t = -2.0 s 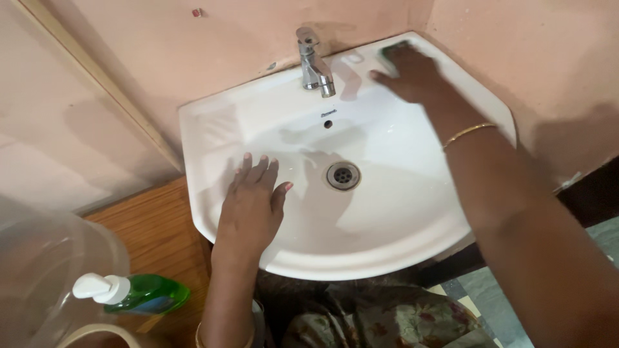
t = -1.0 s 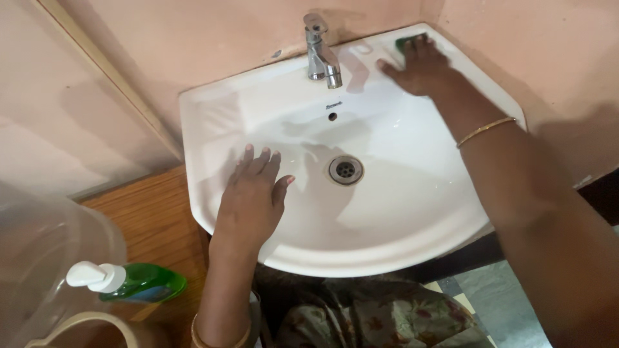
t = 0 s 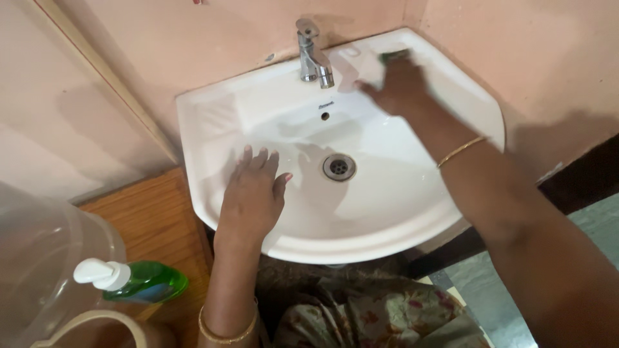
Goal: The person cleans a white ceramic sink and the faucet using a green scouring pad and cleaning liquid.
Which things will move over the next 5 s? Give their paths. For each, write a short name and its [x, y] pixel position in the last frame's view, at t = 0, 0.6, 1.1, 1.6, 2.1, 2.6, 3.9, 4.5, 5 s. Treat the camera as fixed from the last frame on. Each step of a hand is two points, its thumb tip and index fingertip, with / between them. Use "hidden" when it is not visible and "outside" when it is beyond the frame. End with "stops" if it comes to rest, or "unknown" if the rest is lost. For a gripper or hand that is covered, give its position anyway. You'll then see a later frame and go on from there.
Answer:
green scouring pad: [394, 57] [341, 59] [402, 46] [455, 102] [377, 217] [451, 173] [307, 241] [331, 227] [300, 213]
left hand: [287, 176]/[274, 154] [288, 176]/[275, 155] [286, 173]/[274, 152] [283, 171]/[271, 151] [283, 173]/[271, 158] [286, 175]/[273, 154] [281, 166]/[267, 148] [278, 158]/[267, 143] [242, 141]/[254, 133]
right hand: [356, 85]/[387, 58] [339, 85]/[346, 60] [389, 58]/[403, 50] [466, 116]/[457, 102] [392, 218]/[381, 206] [468, 178]/[452, 172] [328, 259]/[309, 239] [329, 227]/[344, 224] [323, 199]/[297, 213]

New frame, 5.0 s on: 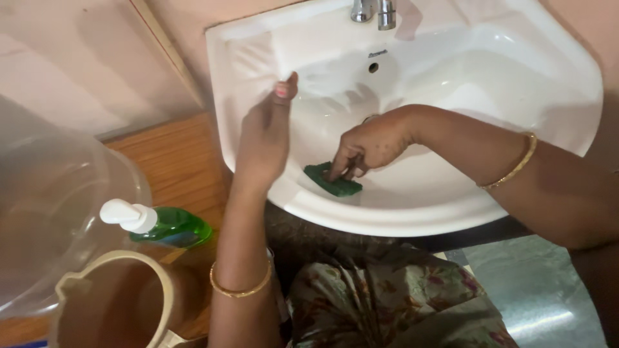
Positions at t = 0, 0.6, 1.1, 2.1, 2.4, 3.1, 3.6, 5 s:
green scouring pad: [333, 179] [294, 145] [322, 141] [355, 115] [418, 116] [408, 125] [352, 162] [516, 141]
left hand: [282, 85]/[292, 79] [277, 85]/[290, 81] [325, 124]/[309, 104] [321, 134]/[308, 111] stops
right hand: [361, 166]/[328, 179] [333, 153]/[294, 144] [341, 146]/[313, 140] [379, 115]/[357, 117] [408, 107]/[406, 104] [413, 136]/[424, 130] [373, 166]/[369, 160] [497, 152]/[503, 133]

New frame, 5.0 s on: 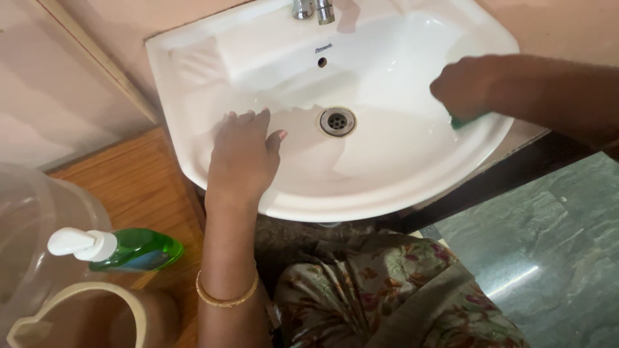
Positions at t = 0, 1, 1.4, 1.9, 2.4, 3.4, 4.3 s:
green scouring pad: [464, 120] [290, 156] [328, 117] [326, 107] [338, 109] [301, 82] [296, 84]
right hand: [449, 132]/[452, 114] [294, 158]/[288, 143] [333, 108]/[332, 100] [337, 119]/[332, 102] [350, 116]/[342, 100] [314, 77]/[306, 72] [308, 78]/[298, 74]

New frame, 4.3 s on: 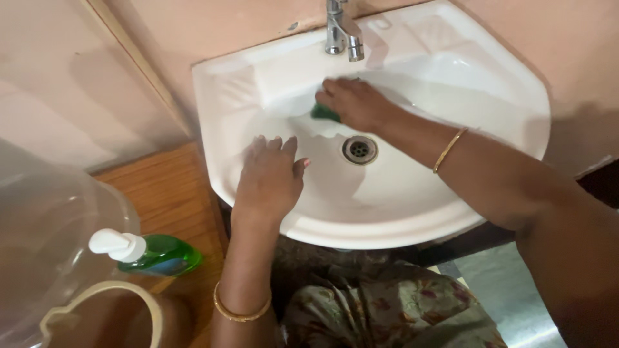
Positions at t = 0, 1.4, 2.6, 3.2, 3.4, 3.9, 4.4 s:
green scouring pad: [325, 112] [361, 100] [399, 78] [406, 84] [392, 78] [368, 88] [391, 94]
right hand: [337, 107]/[328, 103] [372, 95]/[364, 87] [415, 69]/[412, 59] [420, 77]/[417, 68] [401, 75]/[409, 65] [382, 80]/[382, 71] [400, 91]/[400, 88]

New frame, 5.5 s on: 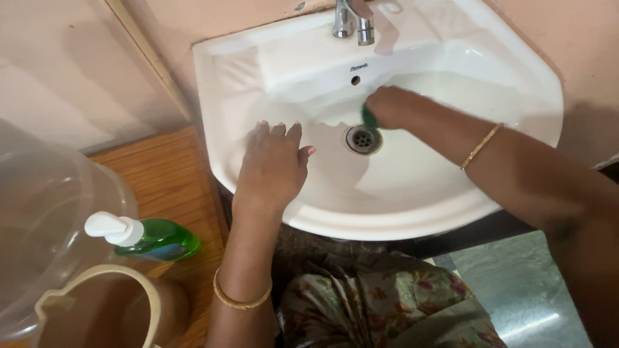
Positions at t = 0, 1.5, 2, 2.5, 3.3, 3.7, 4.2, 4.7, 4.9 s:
green scouring pad: [369, 117] [404, 138] [378, 151] [368, 141] [356, 129] [389, 129] [370, 120] [356, 135] [385, 130]
right hand: [382, 122]/[382, 119] [391, 133]/[389, 131] [374, 149]/[373, 143] [379, 143]/[381, 139] [371, 132]/[368, 128] [400, 144]/[384, 111] [375, 119]/[367, 111] [367, 136]/[356, 127] [389, 127]/[388, 118]

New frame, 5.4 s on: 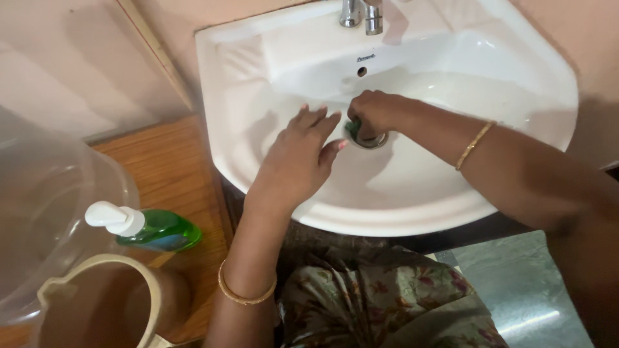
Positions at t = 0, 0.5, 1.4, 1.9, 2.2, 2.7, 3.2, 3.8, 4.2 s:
green scouring pad: [354, 129] [362, 126] [357, 130] [336, 125] [335, 143] [308, 176] [302, 161] [312, 174] [307, 177]
left hand: [340, 146]/[332, 116] [341, 160]/[350, 101] [344, 166]/[340, 107] [325, 137]/[317, 103] [296, 99]/[297, 91] [296, 97]/[297, 89] [299, 100]/[299, 94] stops
right hand: [367, 136]/[363, 127] [373, 125]/[371, 115] [367, 139]/[356, 121] [338, 136]/[348, 125] [343, 154]/[331, 146] [324, 170]/[314, 170] [318, 156]/[295, 152] [335, 162]/[317, 162] [326, 167]/[311, 166]

